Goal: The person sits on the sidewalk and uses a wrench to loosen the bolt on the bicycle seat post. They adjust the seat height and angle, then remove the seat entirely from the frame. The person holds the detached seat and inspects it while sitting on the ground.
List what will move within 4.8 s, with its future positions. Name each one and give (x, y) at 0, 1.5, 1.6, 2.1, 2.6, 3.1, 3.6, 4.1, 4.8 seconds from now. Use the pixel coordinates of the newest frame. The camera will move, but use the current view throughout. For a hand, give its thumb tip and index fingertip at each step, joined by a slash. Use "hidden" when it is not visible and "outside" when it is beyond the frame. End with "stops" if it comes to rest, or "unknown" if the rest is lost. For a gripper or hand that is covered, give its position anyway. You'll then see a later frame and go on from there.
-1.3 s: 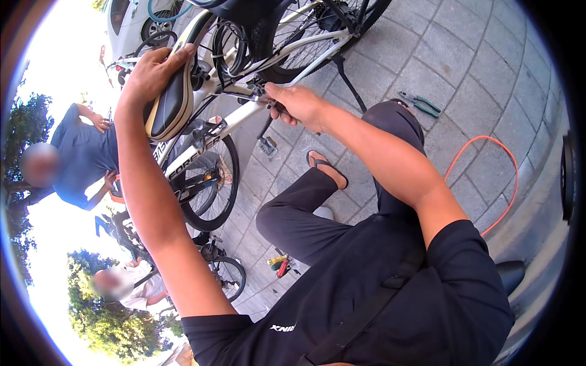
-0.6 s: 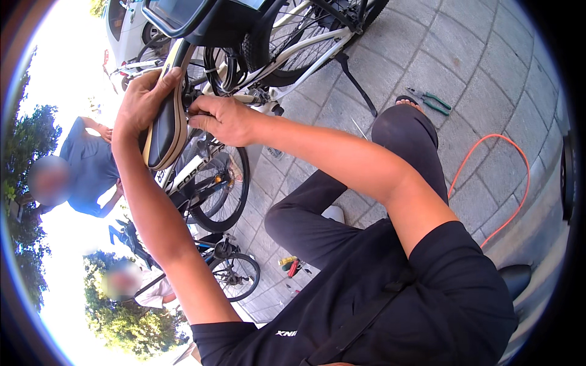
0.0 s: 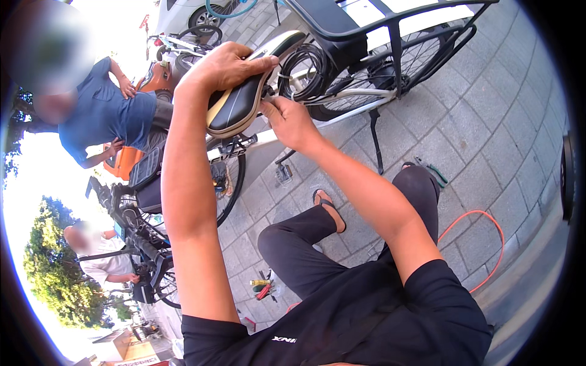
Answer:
black and cream bicycle saddle: (245, 91) (257, 88) (259, 89) (259, 91) (262, 86) (261, 86) (258, 90) (255, 92) (241, 89)
metal wrench: (269, 103) (276, 123) (261, 142) (260, 142) (284, 127) (283, 120) (271, 135) (261, 143) (259, 111)
right hand: (261, 103)/(266, 108) (268, 102)/(275, 123) (263, 109)/(263, 135) (267, 104)/(268, 138) (274, 105)/(286, 130) (272, 98)/(291, 124) (268, 104)/(278, 138) (259, 110)/(270, 143) (244, 114)/(254, 113)

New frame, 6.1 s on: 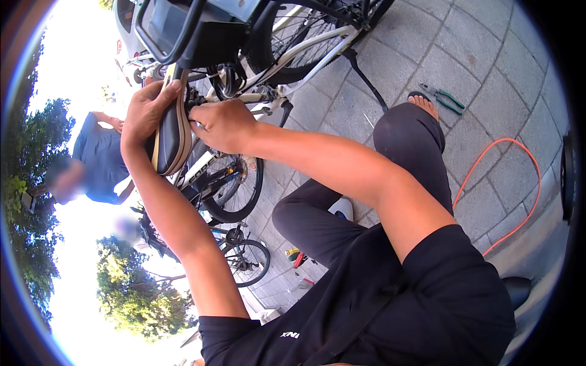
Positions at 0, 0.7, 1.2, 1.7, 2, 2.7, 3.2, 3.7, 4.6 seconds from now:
black and cream bicycle saddle: (171, 126) (173, 111) (185, 83) (180, 85) (189, 70) (190, 75) (183, 65) (179, 64) (197, 64)
metal wrench: (198, 124) (230, 177) (262, 83) hidden hidden hidden (320, 97) (312, 95) (289, 91)
left hand: (177, 81)/(176, 94) (167, 87)/(175, 103) (171, 103)/(194, 96) (191, 92)/(203, 82) (191, 97)/(203, 87) (163, 125)/(165, 110) (348, 164)/(339, 149) (347, 168)/(341, 150) (195, 96)/(191, 86)
right hand: (192, 127)/(197, 120) (171, 128)/(188, 142) (184, 46)/(203, 53) (179, 70)/(198, 78) (180, 35)/(211, 20) (176, 37)/(209, 14) (296, 101)/(317, 89) (169, 55)/(207, 50) (179, 69)/(217, 56)

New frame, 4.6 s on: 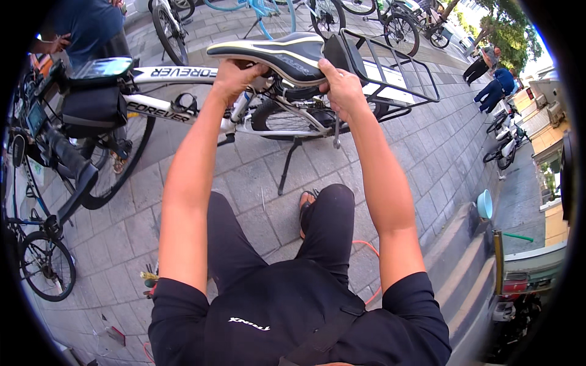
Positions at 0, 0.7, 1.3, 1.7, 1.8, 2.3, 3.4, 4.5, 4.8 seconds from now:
metal wrench: (336, 126) (323, 204) (292, 167) (281, 95) (279, 90) (285, 91) hidden hidden (251, 105)
left hand: (266, 66)/(262, 58) (265, 72)/(266, 66) (273, 72)/(270, 64) (274, 73)/(269, 64) (275, 72)/(270, 63) (277, 80)/(270, 67) (274, 80)/(270, 69) (271, 80)/(267, 71) (269, 82)/(268, 71)
right hand: (320, 60)/(317, 77) (320, 172)/(313, 174) (282, 153)/(278, 156) (279, 94)/(276, 100) (278, 85)/(274, 91) (280, 80)/(282, 80) (290, 89)/(295, 100) (287, 92)/(289, 109) (268, 94)/(253, 115)

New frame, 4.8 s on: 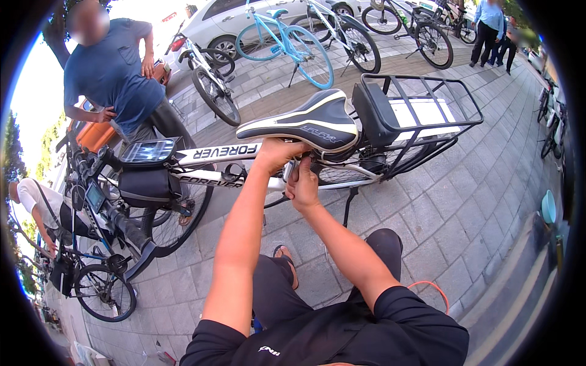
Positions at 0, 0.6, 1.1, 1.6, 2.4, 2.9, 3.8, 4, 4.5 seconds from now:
metal wrench: (297, 171) (298, 170) (299, 172) (327, 172) (327, 173) hidden hidden hidden (301, 174)
right hand: (311, 158)/(300, 180) (312, 161)/(303, 183) (313, 165)/(304, 186) (326, 161)/(327, 177) (327, 164)/(328, 179) (325, 159)/(328, 181) (323, 157)/(327, 176) (324, 155)/(325, 170) (311, 161)/(303, 171)

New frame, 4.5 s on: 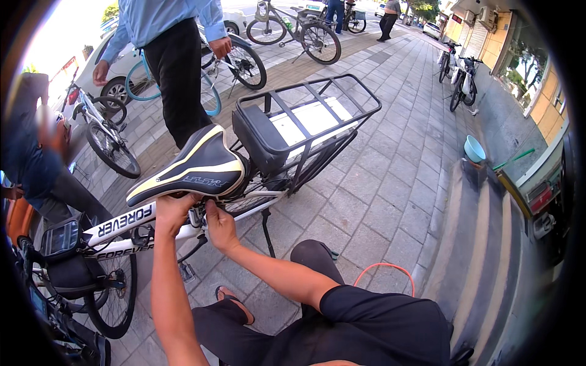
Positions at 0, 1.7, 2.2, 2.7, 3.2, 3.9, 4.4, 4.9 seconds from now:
metal wrench: (205, 218) hidden hidden hidden (216, 208) (201, 212) (206, 214) (192, 216)
left hand: (200, 194)/(195, 182) (207, 186)/(193, 166) (206, 194)/(197, 178) (195, 191)/(189, 179) (195, 194)/(186, 179) stops
right hand: (209, 203)/(207, 214) (225, 185)/(238, 206) (220, 200)/(222, 223) (213, 196)/(223, 213) (207, 207)/(208, 207) (193, 212)/(198, 221) (199, 213)/(199, 219) (180, 217)/(185, 229)

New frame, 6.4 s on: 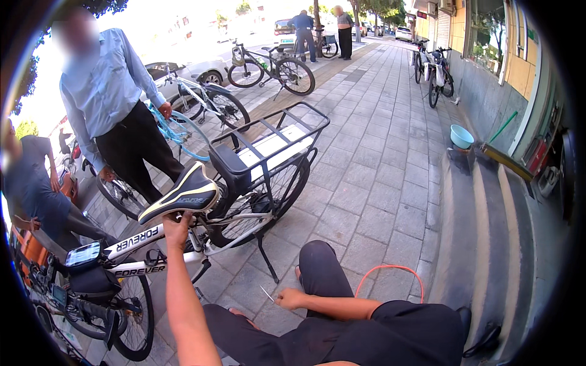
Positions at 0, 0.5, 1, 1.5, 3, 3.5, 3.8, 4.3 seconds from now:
left hand: (191, 211)/(179, 202) (194, 211)/(177, 203) (193, 214)/(178, 207) (188, 215)/(173, 209) (190, 215)/(178, 213) (196, 209)/(184, 212) (194, 209)/(185, 214) (219, 236)/(211, 238)
right hand: (277, 301)/(281, 302) (275, 305)/(278, 304) (270, 309)/(274, 308) (270, 310)/(273, 309) (267, 312)/(269, 311) (266, 312)/(268, 311) (265, 312)/(267, 311) (261, 305)/(263, 304)

